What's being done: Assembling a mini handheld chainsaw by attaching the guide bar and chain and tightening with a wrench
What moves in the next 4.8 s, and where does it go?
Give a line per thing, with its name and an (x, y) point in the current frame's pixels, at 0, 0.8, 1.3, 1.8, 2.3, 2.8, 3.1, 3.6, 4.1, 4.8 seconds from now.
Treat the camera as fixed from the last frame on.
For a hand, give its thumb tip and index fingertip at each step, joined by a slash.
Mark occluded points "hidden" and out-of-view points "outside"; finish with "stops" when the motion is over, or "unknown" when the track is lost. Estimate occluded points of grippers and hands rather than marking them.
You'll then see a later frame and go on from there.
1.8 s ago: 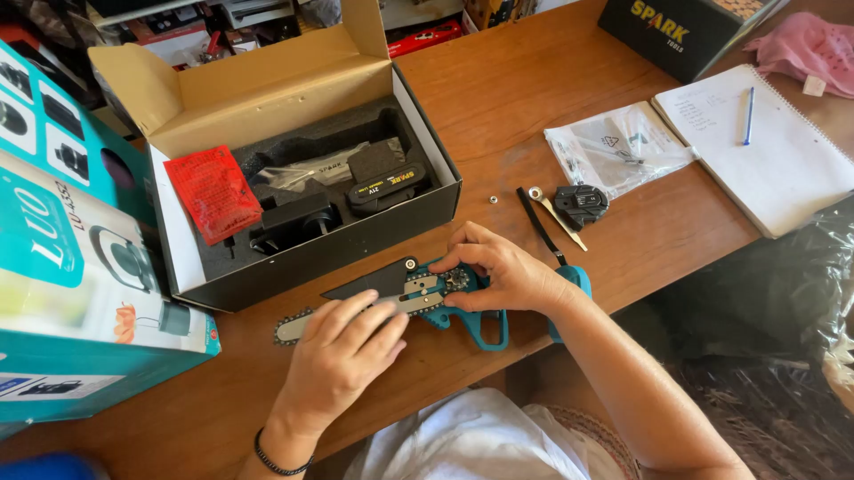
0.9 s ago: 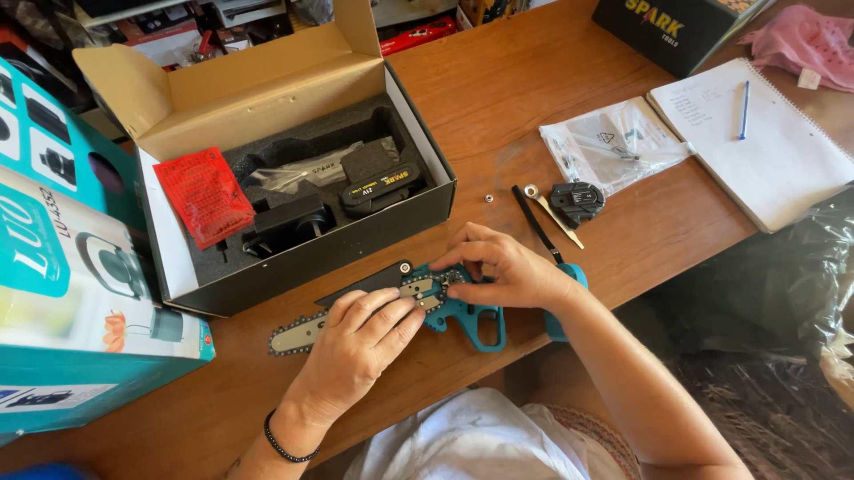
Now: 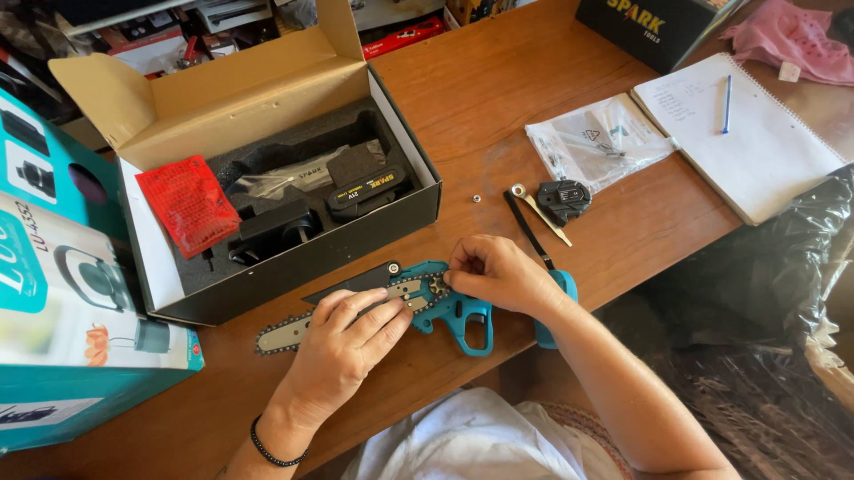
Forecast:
left hand: (389, 322)/(410, 310) (391, 314)/(410, 304) (397, 317)/(410, 306) (422, 322)/(432, 298) (427, 313)/(434, 300) (426, 279)/(426, 267) (421, 269)/(421, 266) (427, 270)/(426, 264) stops
right hand: (451, 277)/(458, 278) (449, 266)/(451, 266) (444, 266)/(442, 265) (444, 273)/(442, 268) (444, 277)/(442, 269) (442, 278)/(441, 267) (442, 279)/(442, 265) (447, 272)/(450, 260) (448, 290)/(453, 282) (449, 291)/(450, 285)

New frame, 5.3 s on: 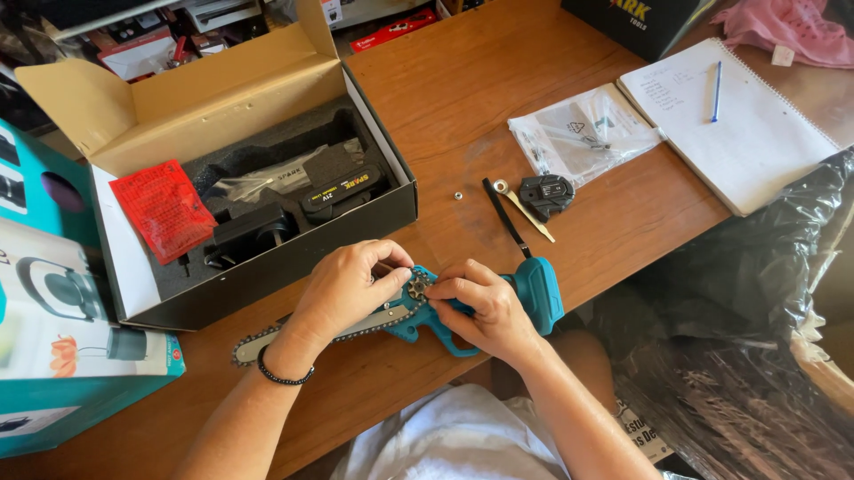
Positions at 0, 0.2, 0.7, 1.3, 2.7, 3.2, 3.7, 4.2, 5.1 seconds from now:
left hand: (405, 275)/(411, 273) (408, 275)/(413, 271) (406, 269)/(409, 268) (407, 272)/(408, 270) (423, 281)/(425, 276) (422, 278)/(421, 279) (419, 269)/(417, 271) (411, 268)/(413, 269) (413, 278)/(415, 272)

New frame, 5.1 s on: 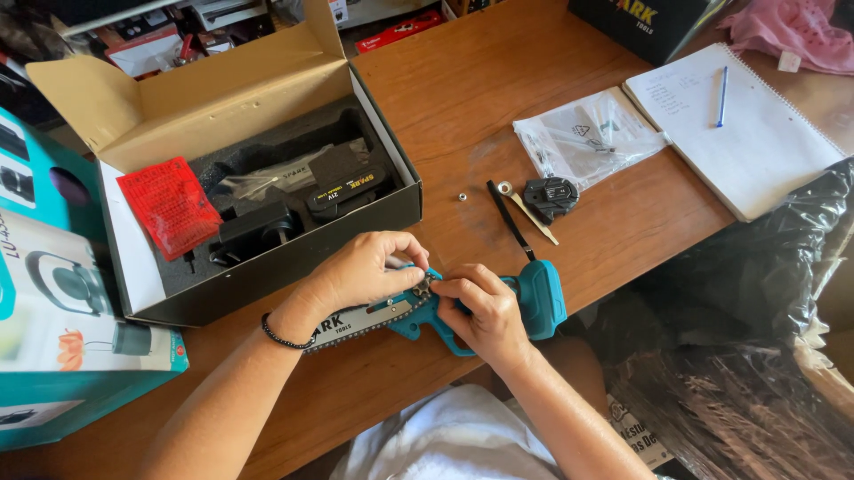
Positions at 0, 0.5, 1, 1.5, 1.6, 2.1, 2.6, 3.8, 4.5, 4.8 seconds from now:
left hand: (421, 277)/(423, 271) (426, 304)/(424, 272) (425, 310)/(428, 273) (421, 318)/(428, 273) (423, 300)/(429, 273) (420, 304)/(429, 275) (421, 300)/(428, 271) (373, 321)/(365, 285) (390, 323)/(399, 315) (394, 325)/(404, 313)
right hand: (442, 286)/(435, 290) (443, 288)/(440, 293) (442, 286)/(441, 293) (435, 292)/(438, 289) (435, 292)/(439, 291) (436, 296)/(437, 286) (433, 298)/(433, 295) (433, 290)/(431, 277) (440, 299)/(434, 279) (416, 332)/(407, 312)

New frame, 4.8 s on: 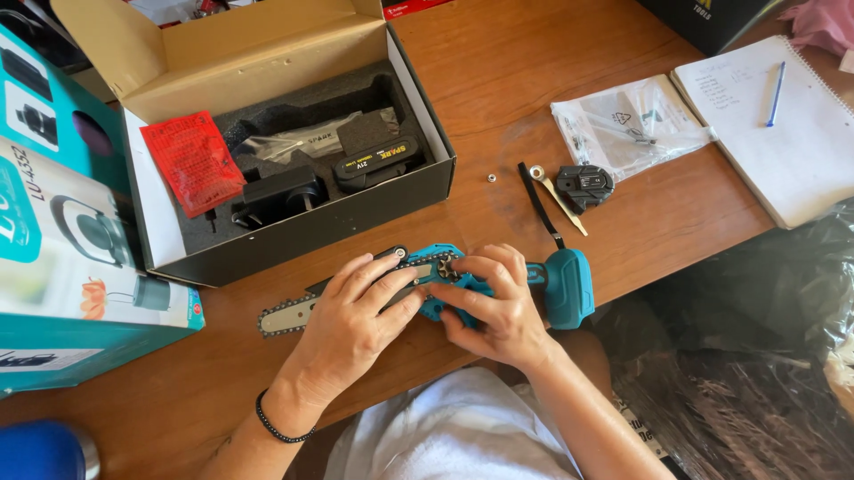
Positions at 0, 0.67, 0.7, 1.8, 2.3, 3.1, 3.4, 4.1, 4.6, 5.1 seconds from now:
teal mini chainsaw body: (483, 287) (480, 287) (479, 288) (471, 291) (468, 292) (468, 290) (470, 291) (471, 297) (467, 292) (470, 284)
silver guide bar with chain: (348, 299) (343, 303) (343, 304) (344, 304) (341, 304) (343, 304) (342, 307) (344, 331) (341, 318) (340, 303)
left hand: (417, 302)/(429, 290) (410, 305)/(415, 298) (409, 305)/(413, 297) (287, 300)/(294, 308) (260, 306)/(273, 307) (210, 307)/(288, 304) (192, 336)/(294, 306) (274, 328)/(302, 310) (351, 353)/(314, 319) (392, 321)/(408, 302)
right hand: (440, 311)/(433, 290) (440, 309)/(428, 294) (439, 309)/(428, 294) (434, 314)/(424, 293) (433, 316)/(423, 291) (425, 327)/(422, 286) (425, 329)/(424, 288) (429, 321)/(434, 271) (430, 311)/(437, 258) (443, 284)/(437, 251)

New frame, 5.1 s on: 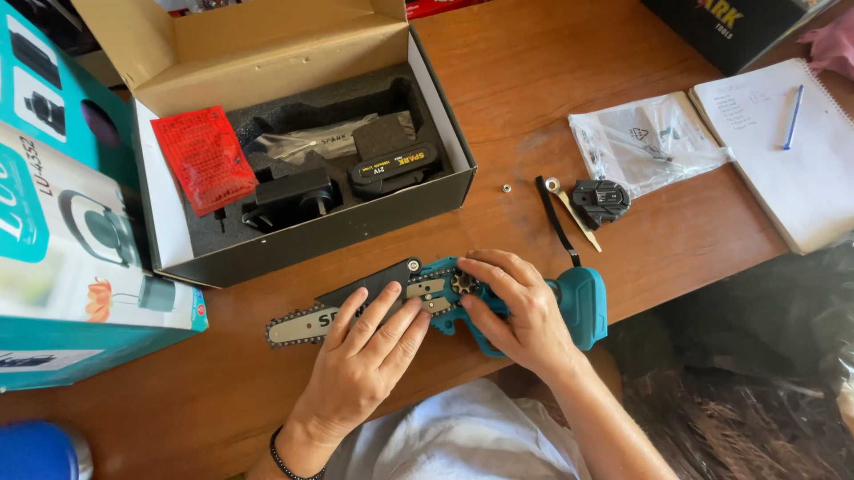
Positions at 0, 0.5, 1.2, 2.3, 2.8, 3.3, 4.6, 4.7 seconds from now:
right hand: (465, 295)/(460, 261) (443, 271)/(434, 261) (449, 272)/(444, 269) (456, 274)/(447, 275) (451, 286)/(444, 280) (447, 293)/(443, 278) (474, 265)/(452, 268) (472, 267)/(452, 268)

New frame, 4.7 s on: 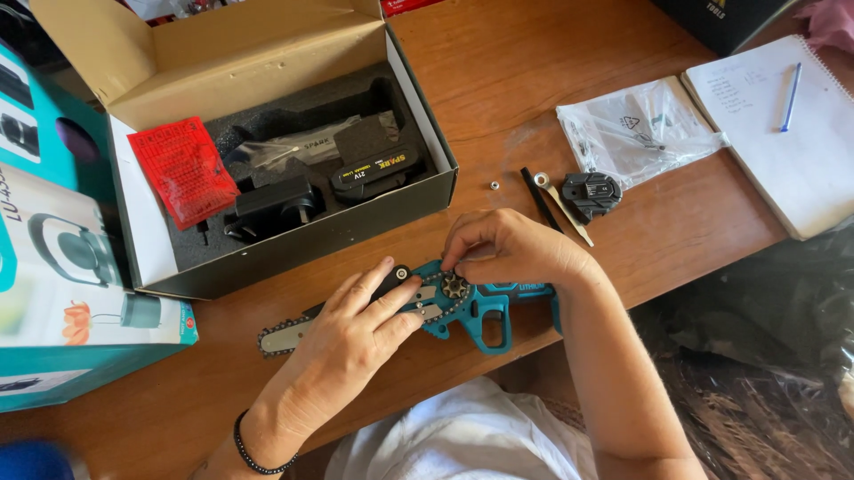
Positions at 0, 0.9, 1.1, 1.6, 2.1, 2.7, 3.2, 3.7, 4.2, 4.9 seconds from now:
teal mini chainsaw body: (486, 297) (493, 286) (494, 285) (494, 286) (492, 286) (493, 286) (492, 285) (493, 286) (486, 290) (471, 282)
left hand: (406, 324)/(413, 319) (409, 312)/(417, 304) (410, 310)/(420, 300) (416, 316)/(417, 302) (424, 319)/(412, 293) (426, 317)/(414, 278) (425, 315)/(409, 284) (426, 320)/(403, 280) (424, 330)/(380, 280) (414, 338)/(378, 291)
right hand: (466, 271)/(445, 272) (462, 294)/(449, 260) (462, 295)/(449, 260) (457, 296)/(457, 261) (460, 299)/(460, 264) (460, 300)/(462, 262) (460, 309)/(445, 254) (456, 305)/(459, 269) (456, 317)/(458, 277) (442, 326)/(439, 289)

